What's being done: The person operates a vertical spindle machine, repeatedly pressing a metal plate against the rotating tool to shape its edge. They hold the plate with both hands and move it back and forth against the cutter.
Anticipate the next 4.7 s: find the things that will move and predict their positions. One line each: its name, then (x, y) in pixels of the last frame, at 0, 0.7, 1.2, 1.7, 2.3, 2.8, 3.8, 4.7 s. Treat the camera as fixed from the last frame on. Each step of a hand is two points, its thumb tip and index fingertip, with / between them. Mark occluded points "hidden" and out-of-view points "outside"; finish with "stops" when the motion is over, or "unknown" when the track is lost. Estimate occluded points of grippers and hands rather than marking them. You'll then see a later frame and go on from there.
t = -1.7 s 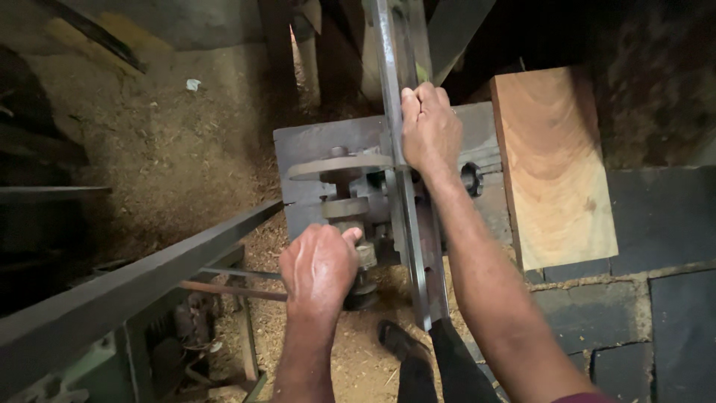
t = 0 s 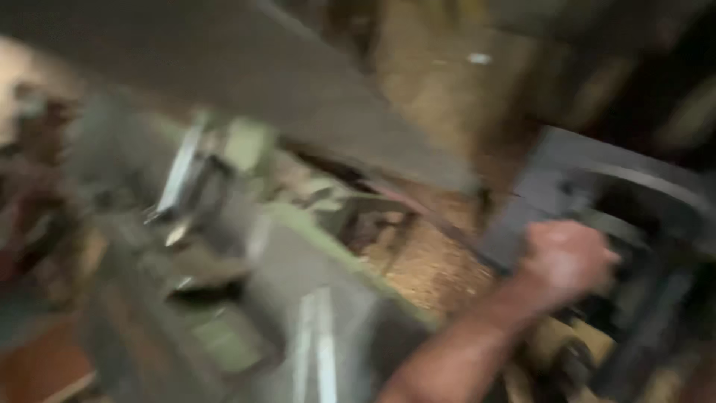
left hand: (616, 262)/(588, 261) (574, 231)/(555, 239) (580, 247)/(548, 252) (603, 248)/(558, 249) (602, 245)/(553, 255) (599, 244)/(552, 255) (606, 237)/(557, 243) (610, 237)/(559, 251)

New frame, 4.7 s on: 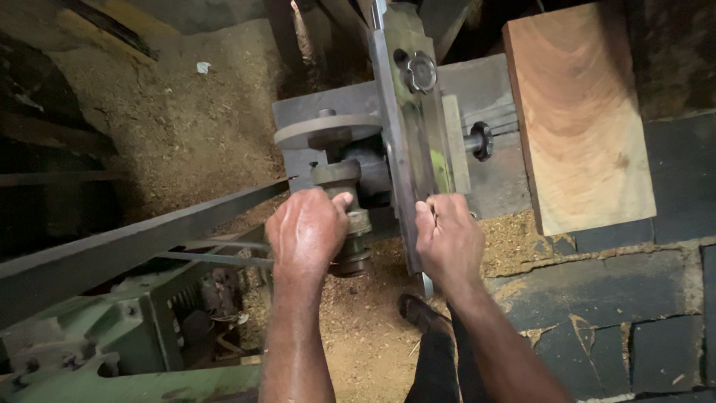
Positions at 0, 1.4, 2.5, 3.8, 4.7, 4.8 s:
long metal sliding holder with clamped blade: (416, 141) (435, 246) (428, 240) (427, 231) (427, 222) (427, 220)
left hand: (350, 198)/(329, 230) (350, 205)/(329, 223) (346, 212)/(332, 233) (351, 216)/(333, 238) stops
right hand: (422, 207)/(429, 206) (440, 317)/(448, 314) (430, 288)/(447, 246) (428, 279)/(444, 238) (428, 270)/(441, 232) (428, 269)/(441, 231)

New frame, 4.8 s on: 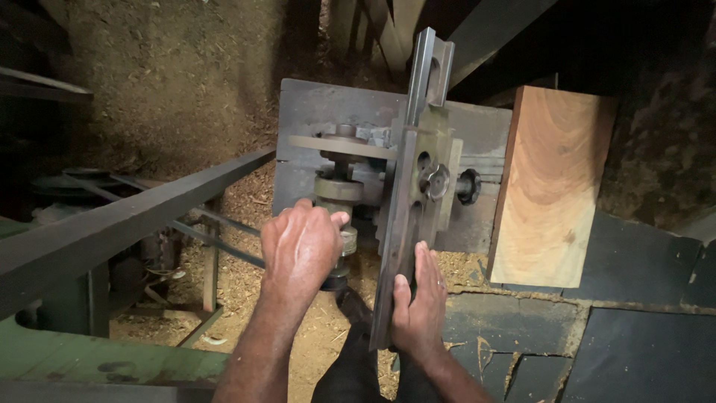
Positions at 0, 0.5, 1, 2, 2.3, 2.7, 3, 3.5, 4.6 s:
long metal sliding holder with clamped blade: (413, 233) (413, 229) (414, 223) (419, 213) (420, 210) (420, 206) (420, 203) (424, 197) (425, 186)
right hand: (403, 280)/(423, 246) (403, 275)/(423, 242) (405, 271)/(422, 238) (409, 261)/(417, 232) (409, 257)/(417, 229) (410, 254)/(418, 225) (411, 250)/(418, 223) (412, 246)/(421, 218) (416, 234)/(424, 208)

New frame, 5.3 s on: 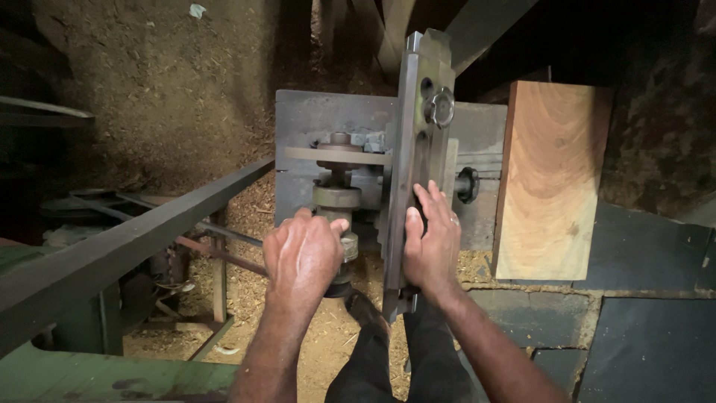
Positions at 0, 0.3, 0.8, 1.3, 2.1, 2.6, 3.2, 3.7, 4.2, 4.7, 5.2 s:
long metal sliding holder with clamped blade: (418, 163) (418, 160) (420, 151) (422, 145) (402, 127) (408, 120) (415, 113) (424, 115) (425, 108) (426, 99) (429, 92)
left hand: (344, 225)/(320, 246) (345, 225)/(320, 244) (344, 226)/(319, 245) (345, 227)/(321, 245) (341, 226)/(331, 241) (337, 215)/(329, 226) (345, 225)/(342, 229) (345, 220)/(327, 233) (344, 221)/(326, 235) (346, 223)/(324, 239) (348, 225)/(325, 243)
right hand: (413, 213)/(420, 186) (413, 209)/(421, 183) (416, 201)/(422, 175) (418, 194)/(425, 169) (406, 176)/(406, 161) unknown

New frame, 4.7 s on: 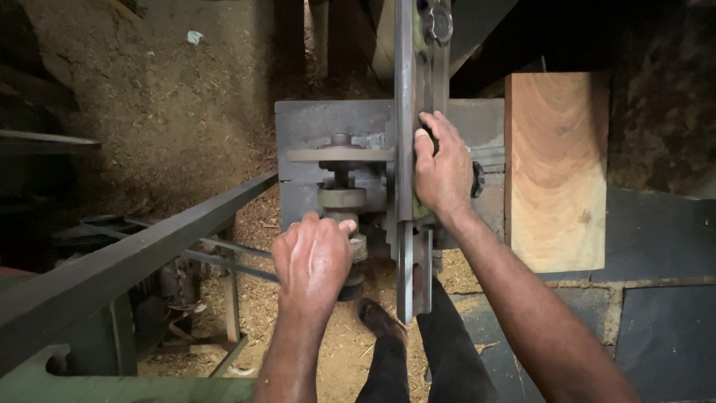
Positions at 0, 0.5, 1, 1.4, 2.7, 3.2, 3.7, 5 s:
long metal sliding holder with clamped blade: (420, 97) (422, 90) (420, 79) (420, 73) (417, 43) hidden hidden (409, 10)
left hand: (352, 221)/(331, 240) (354, 224)/(333, 244) (353, 227)/(330, 246) (353, 226)/(331, 247) (350, 228)/(333, 242) (333, 198)/(324, 214) (362, 199)/(353, 208) (339, 220)/(312, 238)
right hand: (423, 133)/(425, 117) (425, 122)/(427, 105) (425, 111)/(428, 95) (425, 101)/(428, 86) (427, 61)/(428, 50) unknown

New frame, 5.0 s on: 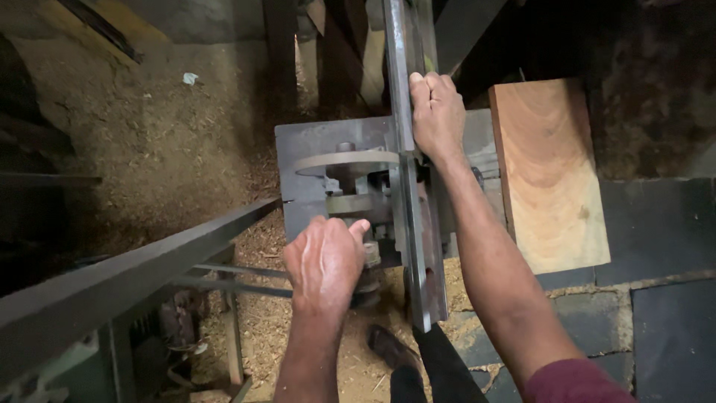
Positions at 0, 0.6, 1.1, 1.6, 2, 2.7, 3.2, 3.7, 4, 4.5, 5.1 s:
long metal sliding holder with clamped blade: (411, 47) (411, 52) (412, 54) (413, 57) (414, 58) (414, 61) (413, 65) (414, 68) (414, 71) (415, 77) (413, 84)
right hand: (417, 77)/(420, 94) (418, 82)/(421, 100) (419, 83)/(423, 102) (420, 88)/(423, 105) (422, 89)/(424, 105) (422, 94)/(424, 111) (422, 96)/(424, 115) (422, 103)/(425, 122) (422, 105)/(426, 123) (422, 112)/(425, 127) (421, 120)/(425, 133)

